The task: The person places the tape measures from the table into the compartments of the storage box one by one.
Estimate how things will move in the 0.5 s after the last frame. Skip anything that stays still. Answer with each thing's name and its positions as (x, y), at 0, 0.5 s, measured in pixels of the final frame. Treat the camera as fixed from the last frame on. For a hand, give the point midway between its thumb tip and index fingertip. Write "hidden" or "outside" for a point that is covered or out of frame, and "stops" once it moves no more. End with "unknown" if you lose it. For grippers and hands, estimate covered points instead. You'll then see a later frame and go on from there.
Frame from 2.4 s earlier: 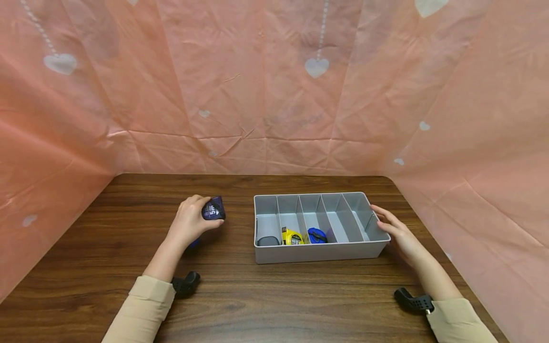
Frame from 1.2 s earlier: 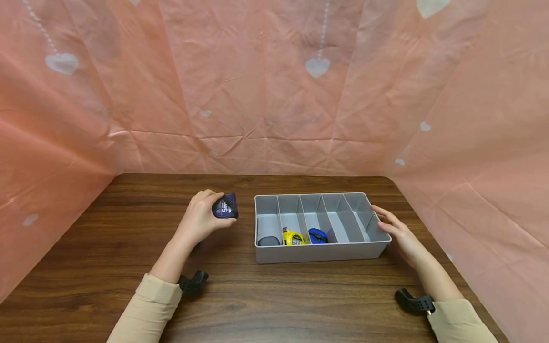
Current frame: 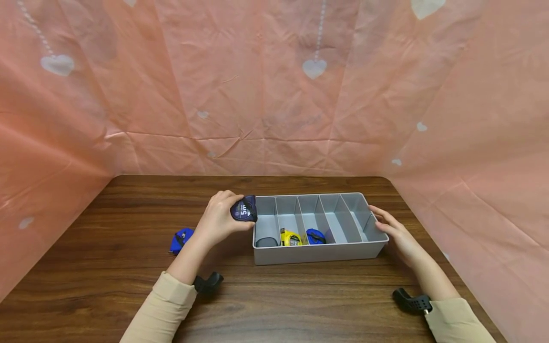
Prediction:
black 5m tape measure: (244, 210) (256, 210)
left hand: (254, 211) (267, 213)

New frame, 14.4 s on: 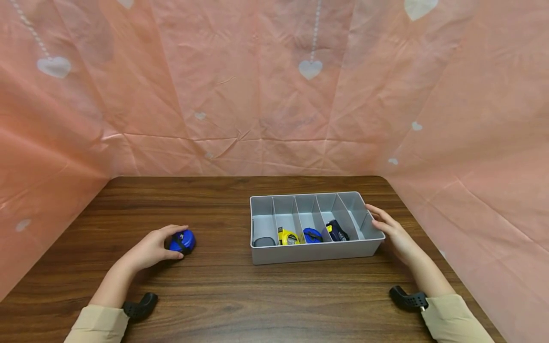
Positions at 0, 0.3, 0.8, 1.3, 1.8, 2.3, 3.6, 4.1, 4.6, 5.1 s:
blue tape measure with black strap: (182, 242) (183, 242) (183, 240) (184, 237) (185, 234) (192, 231) (230, 228) (245, 226) (257, 224) (273, 223)
left hand: (191, 241) (192, 241) (192, 239) (193, 236) (194, 234) (201, 231) (240, 228) (255, 227) (267, 225) (282, 224)

